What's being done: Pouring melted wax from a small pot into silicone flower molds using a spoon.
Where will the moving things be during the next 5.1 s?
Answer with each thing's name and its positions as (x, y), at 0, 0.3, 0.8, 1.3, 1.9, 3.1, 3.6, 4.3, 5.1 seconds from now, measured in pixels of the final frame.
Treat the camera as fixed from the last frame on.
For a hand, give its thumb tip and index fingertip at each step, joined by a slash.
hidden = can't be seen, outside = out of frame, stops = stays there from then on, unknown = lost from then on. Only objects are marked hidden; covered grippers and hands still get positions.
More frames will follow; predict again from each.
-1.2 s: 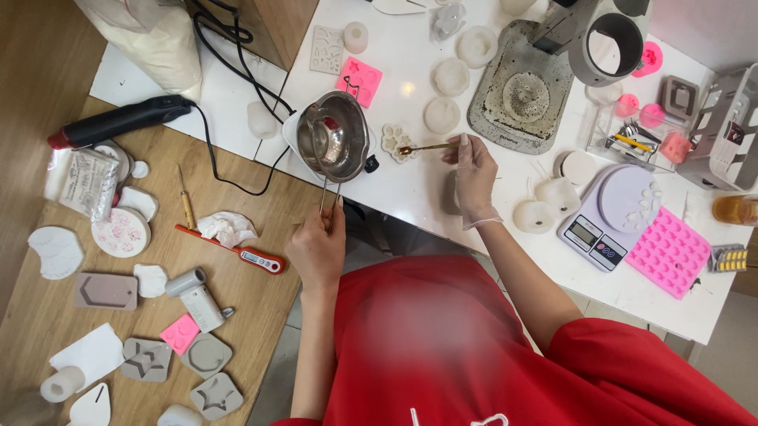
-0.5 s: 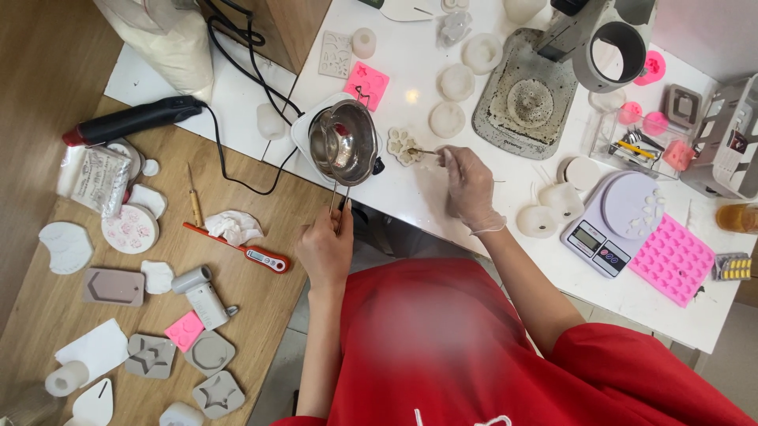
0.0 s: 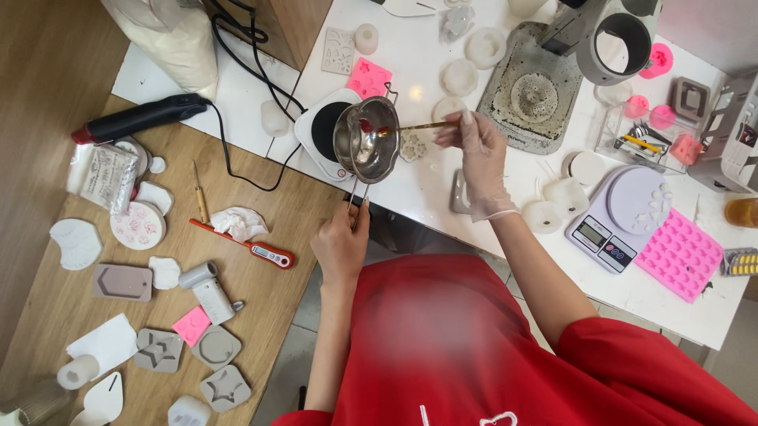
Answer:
small steel melting pot: (367, 141) (377, 138) (372, 140) (351, 136) (341, 134) (360, 141) (368, 135) (353, 139) (353, 144)
small gold spoon: (418, 127) (414, 124) (408, 153) (421, 146) (435, 135) (417, 125) (408, 140) (442, 147) (444, 155)
left hand: (361, 203)/(356, 226) (371, 201)/(364, 224) (370, 200)/(364, 220) (353, 198)/(349, 217) (340, 197)/(337, 219) (355, 202)/(351, 223) (365, 199)/(359, 219) (354, 203)/(351, 219) (354, 206)/(350, 221)
right hand: (470, 111)/(449, 119) (458, 119)/(437, 122) (449, 143)/(432, 150) (467, 133)/(451, 142) (478, 127)/(461, 133) (468, 111)/(449, 117) (446, 134)/(430, 137) (486, 138)/(472, 146) (464, 157)/(457, 161)

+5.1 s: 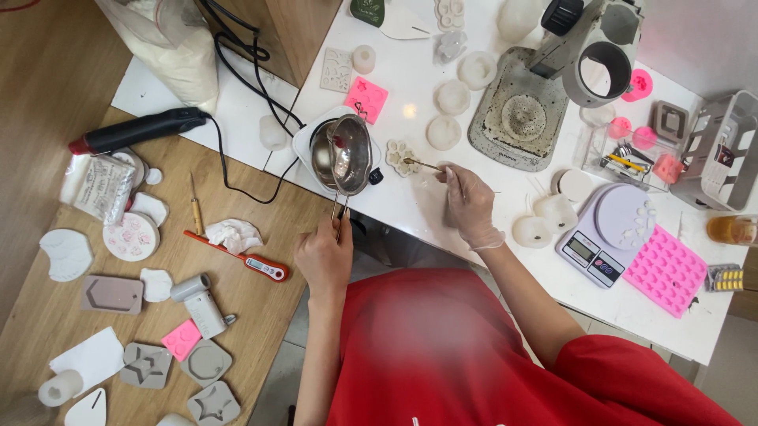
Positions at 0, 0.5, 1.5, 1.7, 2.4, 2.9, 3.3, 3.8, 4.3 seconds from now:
small steel melting pot: (341, 155) (347, 157) (356, 156) (350, 154) (331, 152) (329, 154) (321, 147) (329, 137) (338, 115)
small gold spoon: (428, 166) (432, 159) (387, 181) (403, 169) (434, 148) (426, 152) (425, 150) (387, 135) (372, 128)
left hand: (341, 215)/(337, 229) (344, 216)/(339, 230) (351, 213)/(347, 232) (346, 214)/(343, 234) (336, 212)/(341, 232) (336, 211)/(342, 232) (333, 204)/(338, 225) (346, 193)/(349, 212) (353, 178)/(355, 198)
right hand: (447, 168)/(441, 171) (475, 153)/(458, 156) (426, 170)/(414, 178) (443, 162)/(430, 168) (463, 146)/(451, 149) (444, 157)/(440, 155) (440, 157)/(437, 159) (438, 128)/(421, 130) (389, 148)/(383, 127)

